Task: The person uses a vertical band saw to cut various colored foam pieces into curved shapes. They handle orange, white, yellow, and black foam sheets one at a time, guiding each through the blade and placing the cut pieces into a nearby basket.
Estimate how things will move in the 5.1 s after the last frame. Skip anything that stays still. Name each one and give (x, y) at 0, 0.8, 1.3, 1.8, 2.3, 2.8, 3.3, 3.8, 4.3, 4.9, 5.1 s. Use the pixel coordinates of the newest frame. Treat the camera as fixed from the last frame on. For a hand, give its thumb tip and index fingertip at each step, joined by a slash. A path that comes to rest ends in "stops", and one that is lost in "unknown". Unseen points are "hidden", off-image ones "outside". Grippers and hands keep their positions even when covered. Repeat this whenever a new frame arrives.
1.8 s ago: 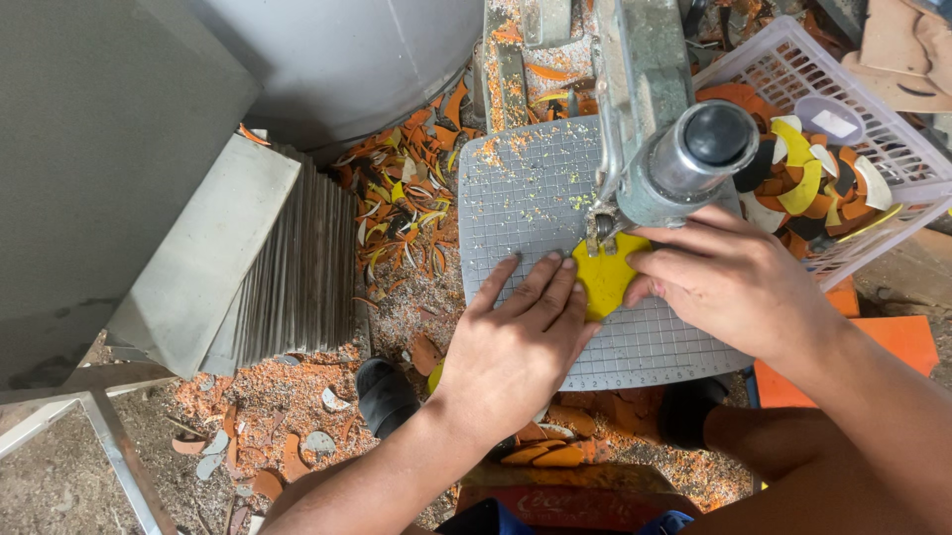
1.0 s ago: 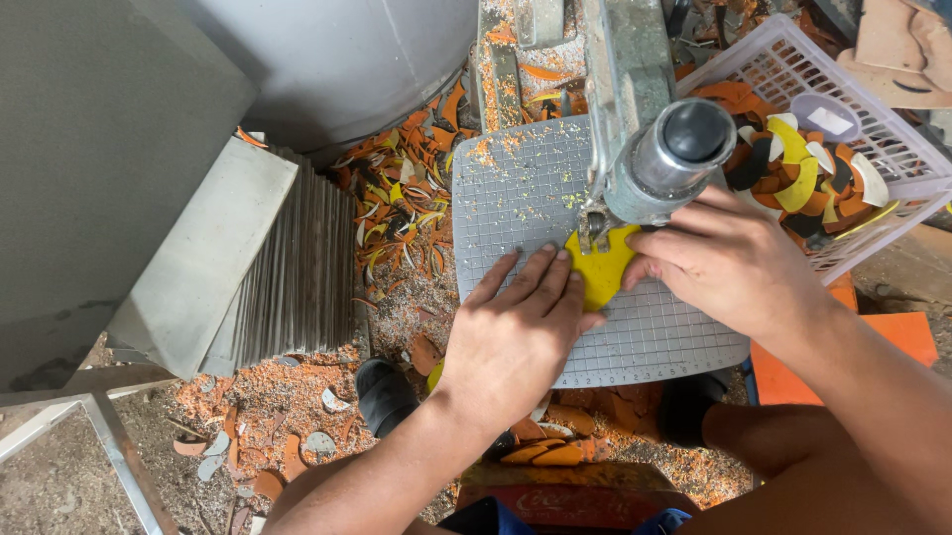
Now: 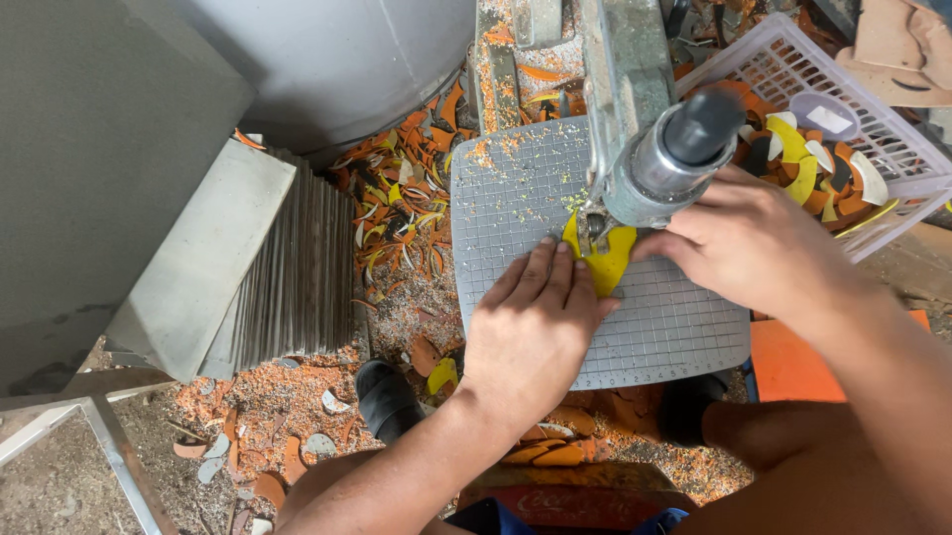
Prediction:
yellow foam piece: (601, 254) (598, 244) (592, 244) (588, 233) (583, 221) (578, 208) (570, 197) (562, 194) (560, 189) (541, 164) (791, 196)
left hand: (612, 306)/(576, 269) (619, 294)/(577, 263) (563, 304)/(566, 261) (559, 295)/(562, 257) (552, 290)/(559, 255) (544, 290)/(562, 253) (540, 291)/(561, 249) (541, 291)/(560, 247) (541, 285)/(559, 247) (529, 267)/(531, 262) (546, 256)/(555, 219)
right hand: (657, 249)/(652, 237) (651, 262)/(653, 232) (605, 298)/(619, 268) (606, 290)/(618, 259) (613, 289)/(644, 222) (622, 279)/(641, 214) (625, 265)/(634, 210) (626, 260)/(627, 220) (627, 256)/(628, 223) (634, 216)/(622, 185) (611, 213)/(609, 182)

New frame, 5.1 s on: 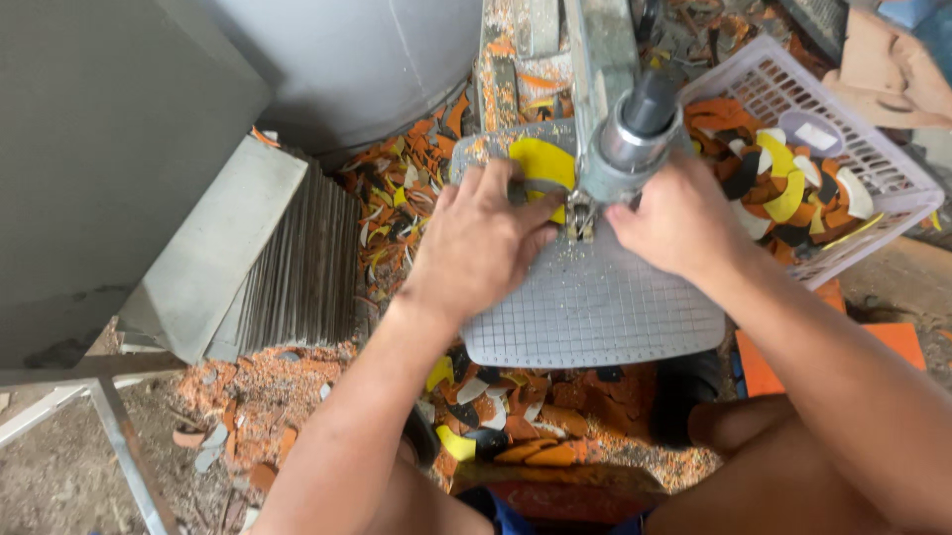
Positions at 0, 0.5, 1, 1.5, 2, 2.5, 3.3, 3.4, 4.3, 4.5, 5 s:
small yellow foam offcut: (549, 205) (491, 203) hidden hidden hidden hidden hidden hidden hidden hidden hidden
orange foam piece: hidden hidden hidden hidden (602, 346) (588, 283) (592, 271) stops
left hand: (548, 237)/(557, 203) (477, 209)/(483, 191) (366, 225)/(339, 196) (361, 247)/(341, 225) (423, 257)/(400, 238) (563, 331)/(546, 293) (590, 306)/(563, 279) (595, 309)/(568, 282) (587, 311)/(563, 294) stops
right hand: (610, 201)/(608, 172) (628, 181)/(618, 141) (639, 332)/(640, 318) (556, 451)/(553, 430) (634, 389)/(618, 374) (640, 325)/(629, 300) (648, 323)/(630, 299) stops

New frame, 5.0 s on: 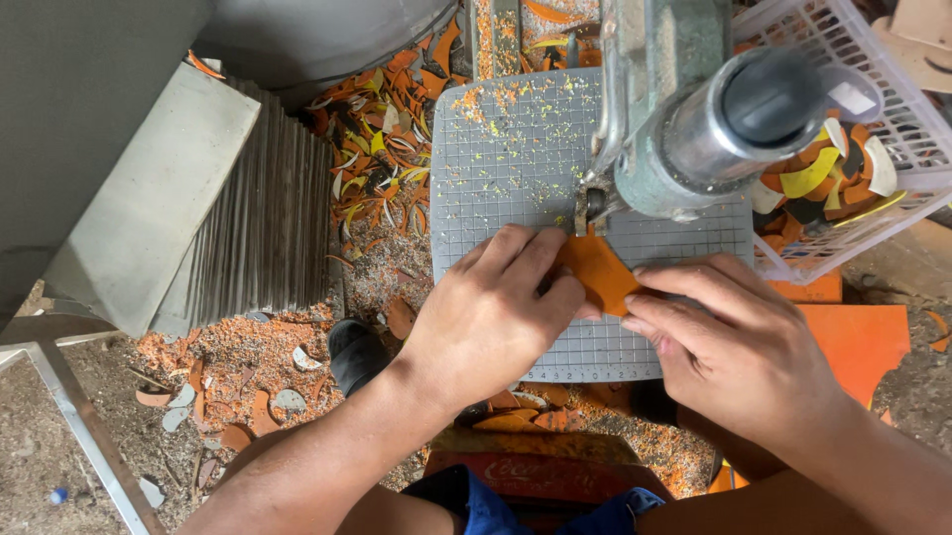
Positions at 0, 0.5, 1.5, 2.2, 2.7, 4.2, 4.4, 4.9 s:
orange foam piece: (598, 272) (592, 267) (583, 253) (565, 238) (571, 233) (577, 202) (577, 199) (579, 188)
left hand: (582, 318)/(558, 296) (569, 306)/(543, 284) (555, 274)/(541, 237) (549, 254)/(519, 215) (611, 296)/(551, 255) (597, 269)/(549, 213) (593, 270)/(548, 214) (586, 262)/(555, 205)
right hand: (654, 327)/(637, 305) (647, 329)/(623, 300) (599, 305)/(599, 281) (595, 302)/(609, 245) (631, 282)/(644, 217) (619, 260)/(640, 201) (620, 260)/(640, 192) (612, 251)/(640, 197)

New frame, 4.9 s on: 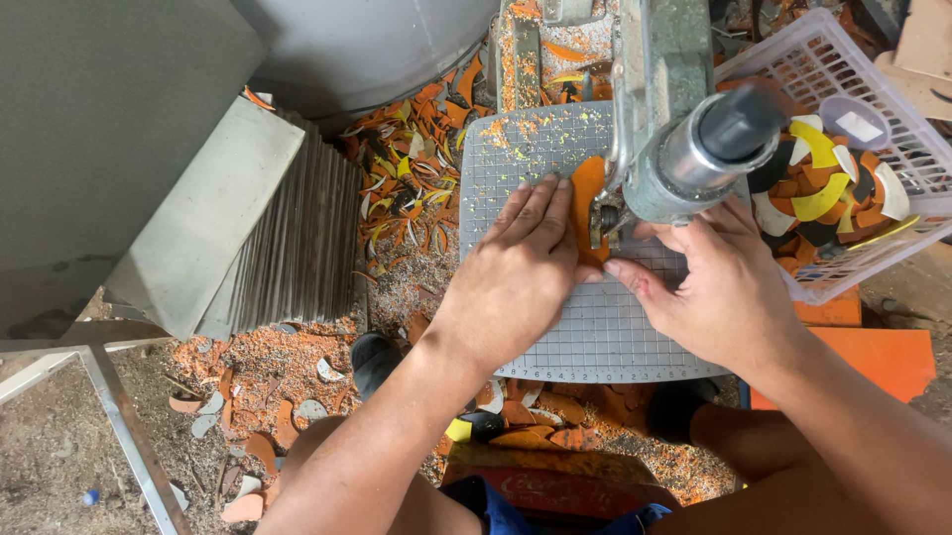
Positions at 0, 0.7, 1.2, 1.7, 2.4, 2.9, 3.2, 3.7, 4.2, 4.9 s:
orange foam piece: (588, 211) (579, 203) (580, 192) (581, 185) (577, 133) (842, 175) stops
black foam piece: hidden hidden hidden hidden hidden hidden hidden hidden (599, 322) (585, 295)
left hand: (594, 279)/(566, 226) (583, 274)/(557, 238) (572, 259)/(559, 232) (572, 252)/(562, 222) (534, 161)/(547, 118) (444, 231)/(440, 215) (415, 268)/(410, 254) (419, 275)/(415, 267) (478, 271)/(476, 255) (579, 345)/(556, 300)
right hand: (619, 270)/(644, 220) (634, 210)/(633, 192) (640, 204)/(632, 191) (644, 197)/(638, 189) (661, 157)/(677, 114) (732, 216)/(740, 189) (547, 411)/(556, 405) (533, 421)/(488, 383) (665, 356)/(651, 349) (618, 373)/(617, 313)

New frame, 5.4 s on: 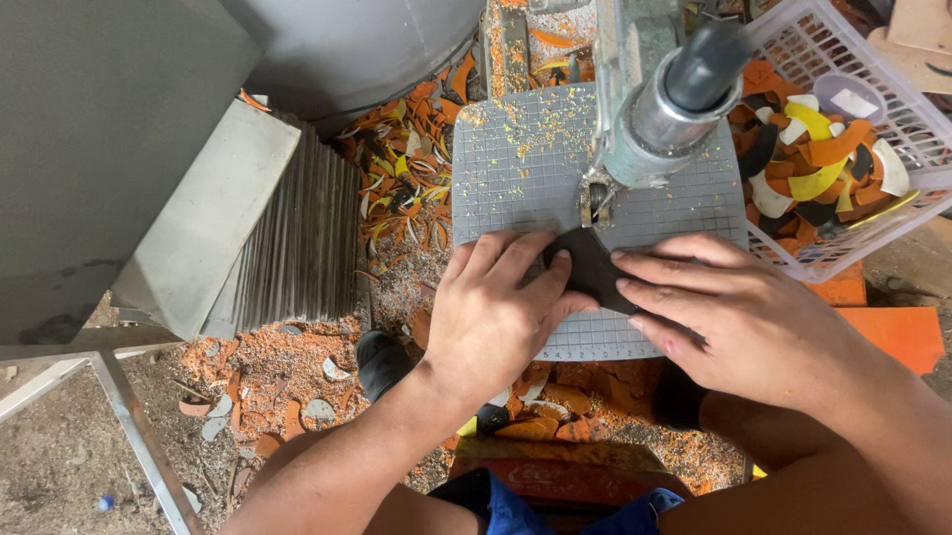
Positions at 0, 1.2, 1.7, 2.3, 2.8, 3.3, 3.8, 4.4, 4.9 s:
black foam piece: (593, 269) (597, 262) (593, 257) (593, 246) (583, 239) (586, 238) (583, 235) (582, 224) (579, 208)
left hand: (586, 307)/(560, 260) (586, 291)/(566, 248) (579, 287)/(564, 235) (575, 274)/(560, 222) (568, 264)/(555, 218) (602, 305)/(555, 251) (622, 287)/(562, 245) (614, 279)/(563, 224) (596, 276)/(558, 220)
right hand: (642, 331)/(625, 291) (629, 320)/(623, 287) (618, 314)/(615, 284) (611, 298)/(621, 280) (596, 290)/(612, 277) (649, 279)/(663, 208) (635, 280)/(646, 214) (637, 275)/(659, 215) (615, 272)/(635, 214)

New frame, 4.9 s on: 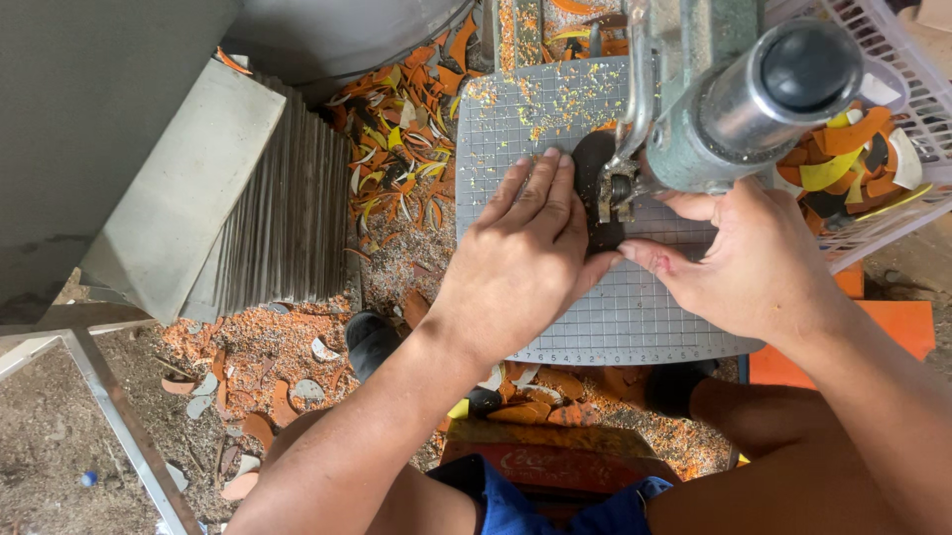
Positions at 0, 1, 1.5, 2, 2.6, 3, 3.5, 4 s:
black foam piece: (592, 187) (591, 167) (596, 164) (598, 153) (595, 102) (555, 118) (603, 309) (859, 114)
left hand: (608, 261)/(570, 200) (588, 237)/(567, 191) (578, 240)/(579, 199) (579, 226)/(580, 192) (553, 177)/(597, 127) (510, 195)/(523, 166) (554, 292)/(570, 266) (517, 307)/(513, 245)
right hand: (627, 256)/(651, 195) (657, 198)/(662, 175) (669, 167)/(671, 151) (667, 169)/(678, 145) (661, 134)/(674, 105) (723, 35)/(751, 4) (639, 309)/(674, 258) (826, 164)/(885, 108)

